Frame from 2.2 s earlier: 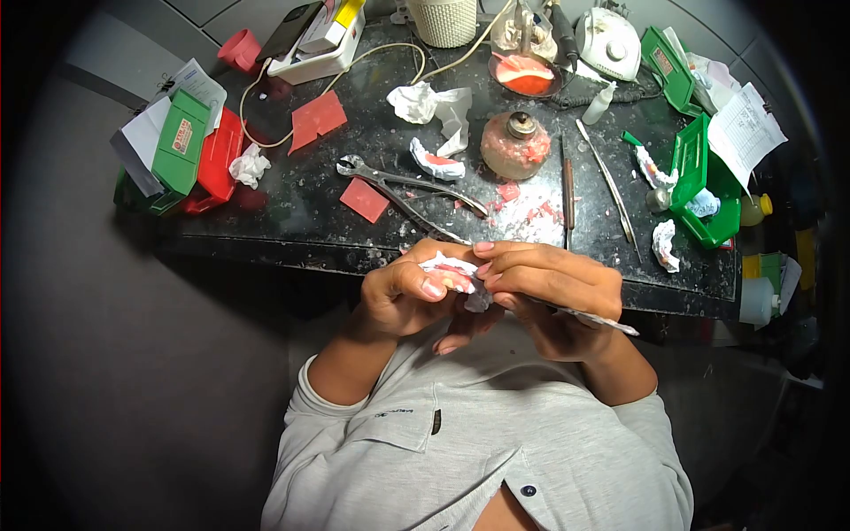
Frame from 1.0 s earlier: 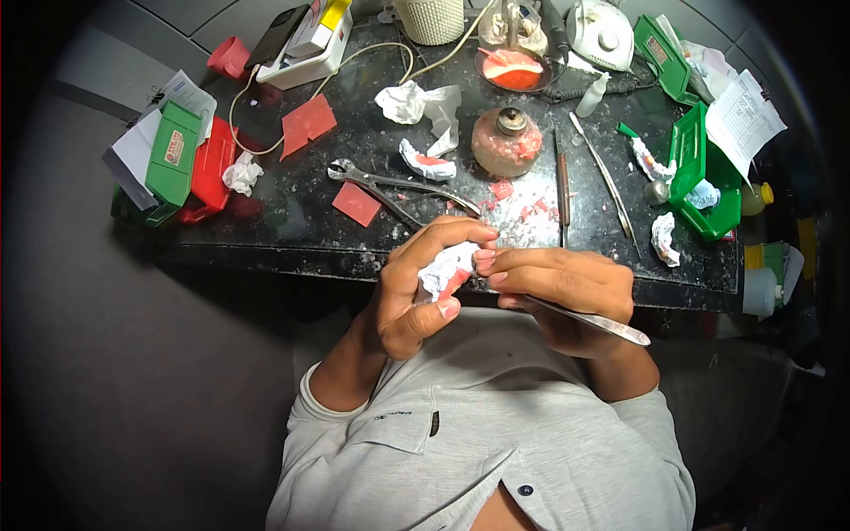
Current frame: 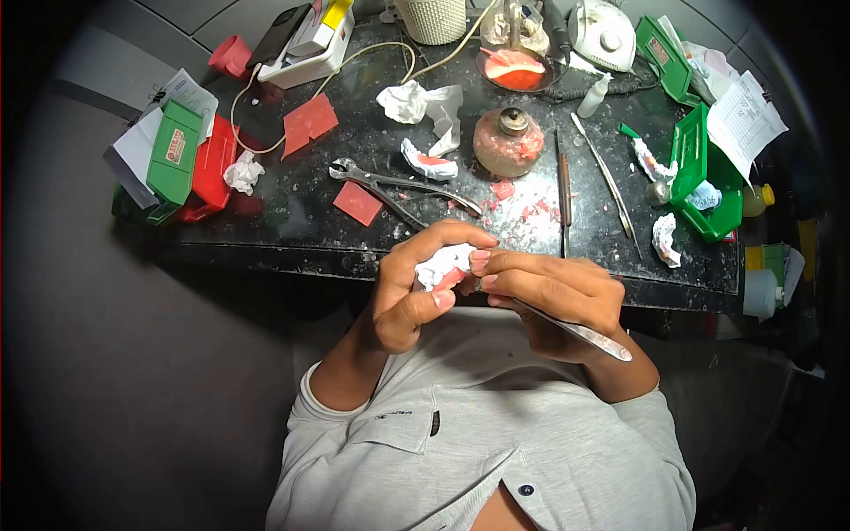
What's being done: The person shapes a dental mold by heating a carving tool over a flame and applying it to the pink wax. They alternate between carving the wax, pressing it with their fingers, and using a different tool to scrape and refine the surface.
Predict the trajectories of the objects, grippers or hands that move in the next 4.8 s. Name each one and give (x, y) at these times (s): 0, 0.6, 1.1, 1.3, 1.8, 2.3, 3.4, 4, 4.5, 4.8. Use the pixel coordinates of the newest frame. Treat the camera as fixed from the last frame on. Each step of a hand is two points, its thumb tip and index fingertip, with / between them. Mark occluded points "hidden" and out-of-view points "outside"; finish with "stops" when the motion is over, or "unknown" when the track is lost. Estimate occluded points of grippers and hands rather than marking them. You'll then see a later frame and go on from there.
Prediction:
white dental cast with pink wax: (445, 268) (445, 260) (443, 274) (442, 274) (444, 277) (445, 284) (442, 282) (443, 284) (464, 284) (451, 260)
flat steel carving tool: (555, 321) (546, 337) (560, 305) (557, 300) (552, 290) (589, 267) (556, 301) (552, 303) (574, 294) (650, 228)
left hand: (446, 302)/(486, 232) (438, 289)/(481, 221) (426, 302)/(471, 216) (426, 303)/(470, 217) (420, 298)/(483, 209) (425, 310)/(485, 212) (418, 307)/(491, 218) (424, 296)/(490, 219) (423, 261)/(516, 252) (444, 292)/(490, 217)
right hand: (492, 292)/(490, 277) (486, 287)/(488, 273) (486, 296)/(488, 282) (485, 293)/(488, 278) (491, 282)/(492, 272) (545, 263)/(535, 263) (486, 296)/(486, 285) (482, 297)/(484, 283) (510, 259)/(510, 248) (634, 216)/(609, 196)

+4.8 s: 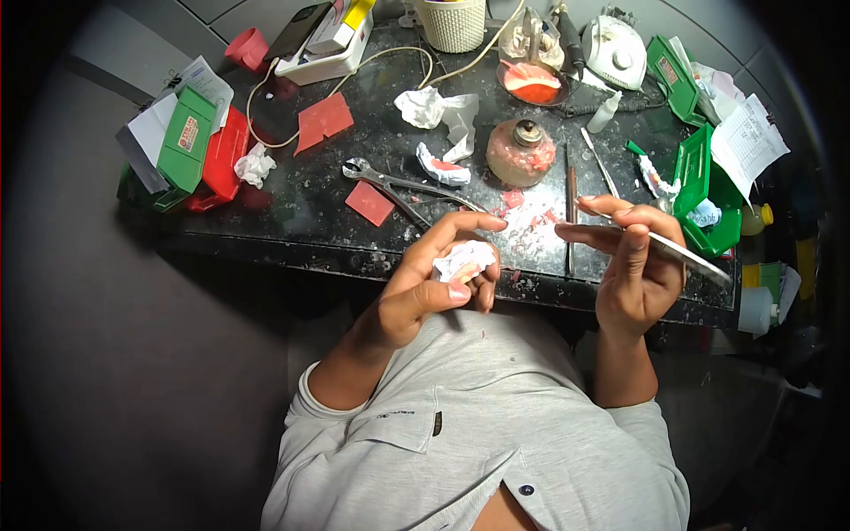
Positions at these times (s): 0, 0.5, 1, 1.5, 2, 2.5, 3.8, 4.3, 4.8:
white dental cast with pink wax: (464, 263) (464, 259) (470, 277) (469, 286) (468, 278) (423, 217) (410, 91) (429, 103) (438, 112)
flat steel carving tool: (655, 240) (647, 248) (543, 297) (522, 309) (541, 327) hidden (620, 202) stops
wooden-handled wax knife: (571, 198) (571, 198) (571, 198) (571, 198) (571, 198) (571, 198) (647, 105) (637, 114) (636, 115)
left hand: (457, 293)/(502, 224) (425, 218)/(506, 253) (441, 253)/(507, 276) (440, 258)/(491, 283) (441, 247)/(493, 273) (371, 193)/(467, 189) (443, 109)/(392, 57) (459, 127)/(415, 66) (461, 137)/(431, 69)
right hand: (640, 229)/(618, 209) (603, 230)/(591, 220) (503, 266)/(494, 251) (484, 286)/(479, 265) (492, 285)/(484, 267) (609, 257)/(624, 256) (641, 104)/(640, 94) (640, 114)/(638, 100) (639, 115)/(637, 102)

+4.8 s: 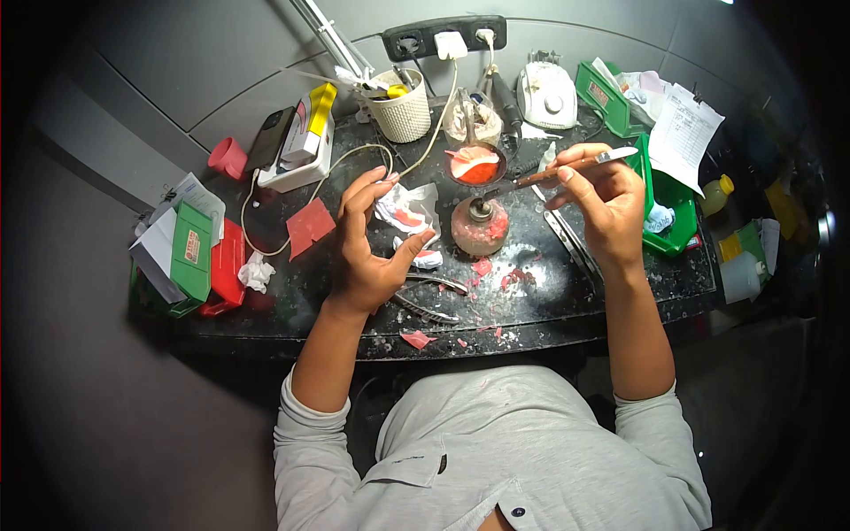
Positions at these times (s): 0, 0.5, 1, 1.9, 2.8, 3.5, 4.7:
white dental cast with pink wax: (401, 212) (406, 216) (410, 221) (418, 231) (423, 237) (432, 250) (434, 250)
wooden-handled wax knife: (555, 173) (551, 177) (549, 177) (518, 205) (504, 215) (511, 215) (531, 200)
left hand: (424, 228)/(388, 179) (436, 240)/(394, 183) (438, 243)/(397, 186) (445, 254)/(407, 196) (450, 262)/(415, 199) (455, 282)/(427, 215) (457, 284)/(428, 215)
right hand: (563, 167)/(560, 154) (559, 173)/(557, 158) (559, 173)/(557, 158) (538, 207)/(535, 180) (520, 224)/(517, 196) (537, 210)/(529, 186) (547, 199)/(544, 177)

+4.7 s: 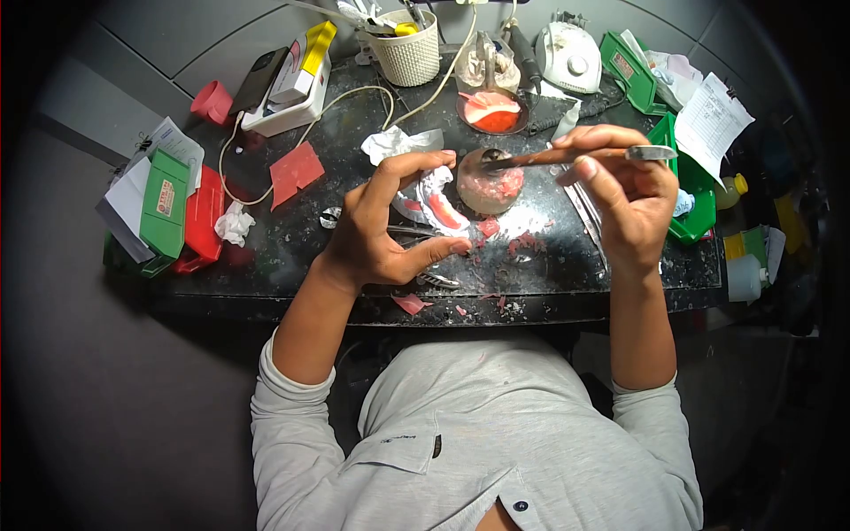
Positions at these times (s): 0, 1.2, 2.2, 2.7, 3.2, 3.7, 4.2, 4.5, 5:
white dental cast with pink wax: (441, 203) (438, 199) (433, 194) (433, 190) (431, 184) (431, 182) (436, 185) stops
wooden-handled wax knife: (571, 155) (555, 177) (554, 191) (567, 189) (602, 141) (610, 157) (582, 171) (559, 192) (558, 186)
left hand: (464, 245)/(438, 161) (449, 226)/(455, 151) (447, 225)/(455, 150) (445, 224)/(451, 144) (451, 217)/(437, 136) (451, 221)/(434, 140) (452, 221)/(436, 149) (452, 221)/(445, 153) (451, 220)/(448, 153)
right hand: (583, 159)/(581, 133) (562, 183)/(563, 156) (546, 199)/(549, 171) (567, 192)/(571, 166) (595, 144)/(601, 123) (607, 158)/(614, 139) (580, 176)/(585, 152) (553, 199)/(562, 173) (550, 195)/(555, 170)

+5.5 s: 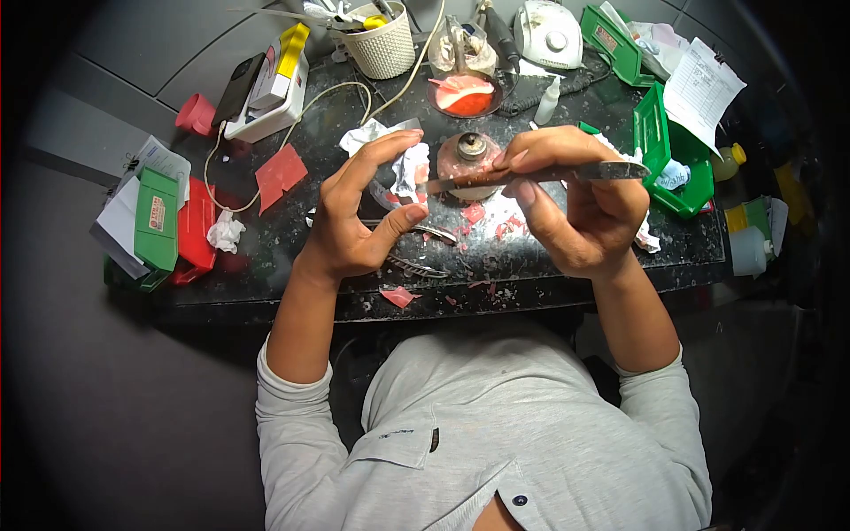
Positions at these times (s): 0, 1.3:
wooden-handled wax knife: (534, 175) (526, 156)
right hand: (524, 181)/(522, 156) (530, 163)/(525, 130)

